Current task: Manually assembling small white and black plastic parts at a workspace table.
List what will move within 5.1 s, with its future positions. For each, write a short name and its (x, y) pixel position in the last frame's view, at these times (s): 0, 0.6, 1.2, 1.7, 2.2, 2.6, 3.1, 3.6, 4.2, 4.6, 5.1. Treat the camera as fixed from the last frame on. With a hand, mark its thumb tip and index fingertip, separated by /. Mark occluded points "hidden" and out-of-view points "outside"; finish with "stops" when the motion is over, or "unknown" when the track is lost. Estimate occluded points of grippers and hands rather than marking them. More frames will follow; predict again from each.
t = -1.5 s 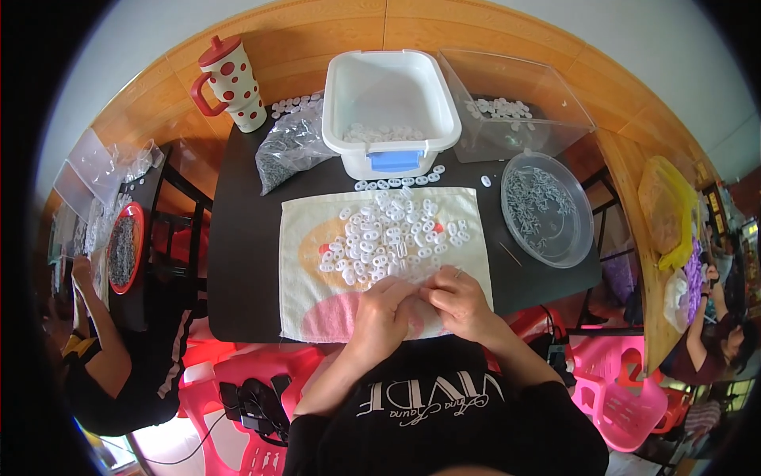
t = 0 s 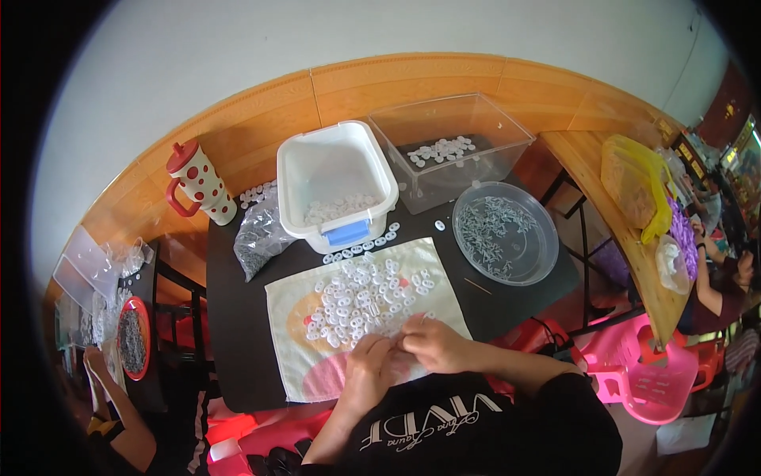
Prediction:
white oval plastic piece: hidden hidden hidden hidden (387, 341) (402, 341) (401, 339) (402, 336) (397, 338) stops
small dark gray pin: hidden hidden hidden hidden hidden hidden hidden (472, 276) (399, 332) (394, 335) hidden
left hand: (388, 354)/(393, 347) (401, 355)/(405, 342) (400, 360)/(404, 347) (400, 357)/(402, 346) (384, 342)/(387, 337) (400, 349)/(397, 336) (402, 346)/(399, 333) (397, 340)/(398, 331) (393, 344)/(393, 334) stops
right hand: (413, 356)/(410, 352) (416, 247)/(412, 246) (416, 308)/(406, 305) (384, 308)/(383, 306) (423, 319)/(419, 315) (516, 258)/(512, 255) (515, 249)/(510, 247) (474, 277)/(475, 274) (405, 333)/(401, 330) (401, 335)/(398, 333) (399, 337)/(400, 334)

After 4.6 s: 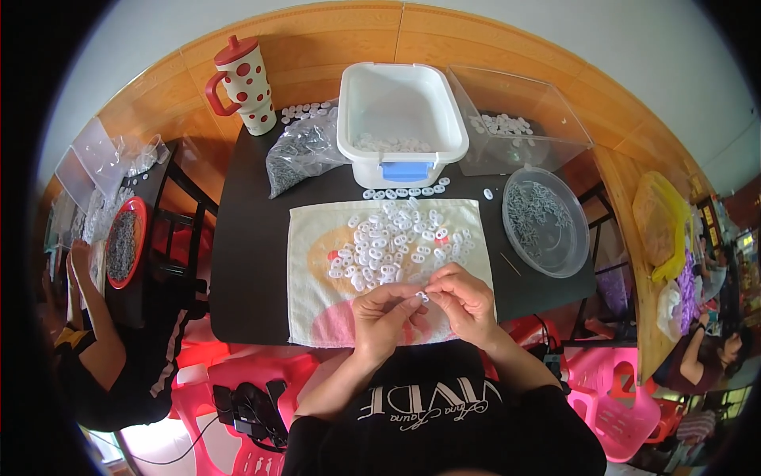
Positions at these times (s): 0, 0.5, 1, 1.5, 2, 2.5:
white oval plastic piece: (487, 194) (487, 194) (487, 194) (487, 194) (473, 220) (454, 255)
left hand: (416, 301)/(418, 290) (416, 300)/(418, 292) (405, 300)/(407, 287) (401, 298)/(402, 290) (405, 302)/(406, 295) (412, 301)/(414, 285)
right hand: (431, 294)/(430, 290) (428, 295)/(431, 292) (536, 239)/(535, 233) (536, 244)/(535, 237) (483, 192)/(479, 194) (460, 252)/(456, 244)

